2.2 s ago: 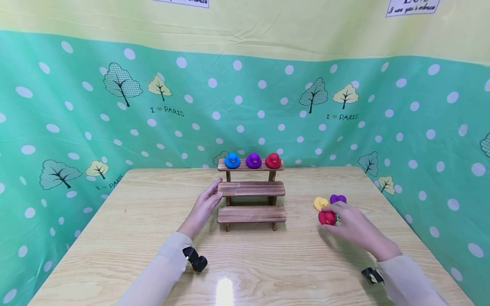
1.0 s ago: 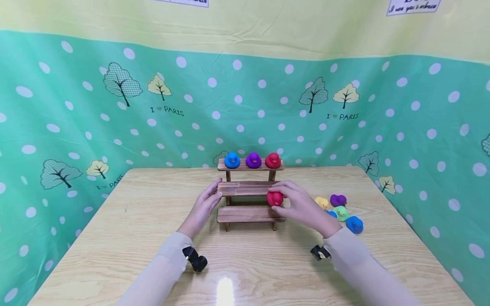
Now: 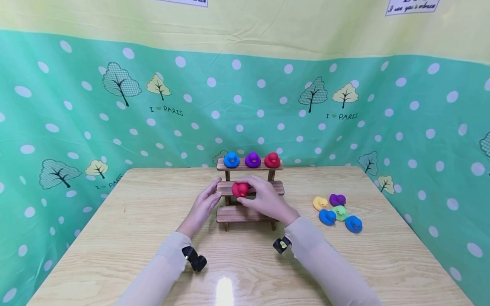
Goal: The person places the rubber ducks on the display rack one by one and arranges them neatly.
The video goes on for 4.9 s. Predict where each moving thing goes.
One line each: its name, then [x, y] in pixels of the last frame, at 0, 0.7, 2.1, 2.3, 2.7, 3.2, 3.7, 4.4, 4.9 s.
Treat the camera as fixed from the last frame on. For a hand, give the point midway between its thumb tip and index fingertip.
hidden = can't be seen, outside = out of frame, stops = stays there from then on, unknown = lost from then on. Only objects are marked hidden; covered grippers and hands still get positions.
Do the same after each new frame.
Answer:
red rubber duck: [240, 190] [233, 186] stops
right hand: [233, 192] [226, 187] [229, 187] [233, 189] [243, 193] [260, 195] [281, 196] [311, 206] [320, 215]

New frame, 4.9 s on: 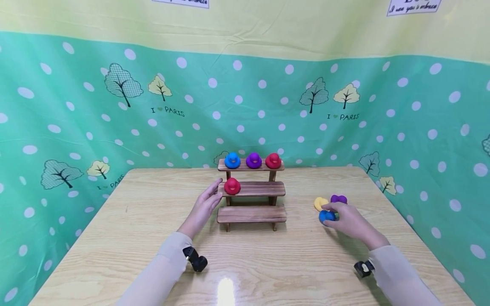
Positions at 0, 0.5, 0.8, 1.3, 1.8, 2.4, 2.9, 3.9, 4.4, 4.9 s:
blue rubber duck: [327, 218] [326, 218] [325, 219] [324, 219] [320, 212] [310, 200] [293, 194] [258, 187] stops
right hand: [322, 216] [323, 221] [322, 222] [321, 222] [317, 214] [306, 202] [289, 196] [254, 189] stops

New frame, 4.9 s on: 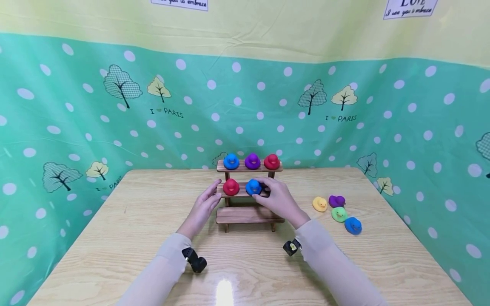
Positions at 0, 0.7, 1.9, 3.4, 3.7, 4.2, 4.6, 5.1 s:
right hand: [251, 188] [251, 189] [277, 196] [340, 210] [346, 219] [349, 222] stops

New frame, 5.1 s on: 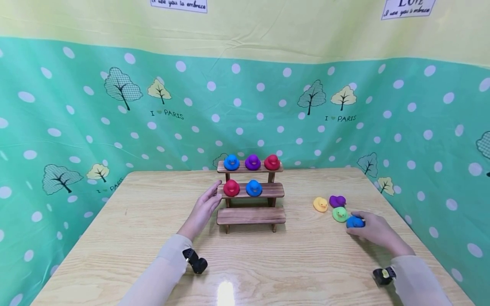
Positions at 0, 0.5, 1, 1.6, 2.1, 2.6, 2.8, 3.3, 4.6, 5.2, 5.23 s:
blue rubber duck: [355, 223] [354, 213] [345, 209] [321, 199] [299, 193] [284, 188] [280, 188] [275, 189] stops
right hand: [350, 222] [348, 214] [339, 209] [314, 198] [292, 192] [279, 188] [275, 187] [270, 188] [270, 187] [286, 189] [287, 190]

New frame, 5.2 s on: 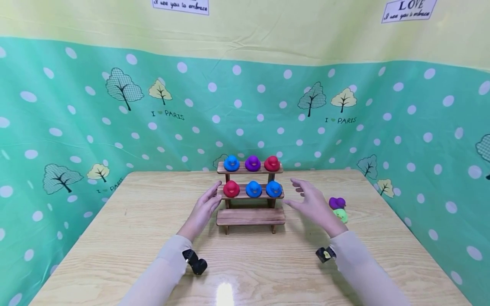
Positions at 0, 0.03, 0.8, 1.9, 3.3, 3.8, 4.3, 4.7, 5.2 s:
yellow rubber duck: [322, 204] [322, 204] [322, 204] [320, 204] [318, 204] [317, 202] [312, 204] [304, 207] [290, 212]
right hand: [286, 191] [287, 191] [308, 196] [316, 204] [315, 203] [313, 202] [307, 203] [299, 207] [284, 213]

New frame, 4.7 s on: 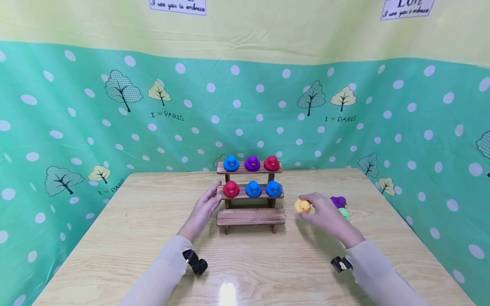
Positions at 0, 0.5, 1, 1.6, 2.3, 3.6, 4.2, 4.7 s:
yellow rubber duck: [303, 207] [290, 212] [272, 215] [247, 216] [234, 215] stops
right hand: [298, 206] [284, 213] [266, 216] [240, 217] [227, 215] [224, 216] [233, 218] [249, 219]

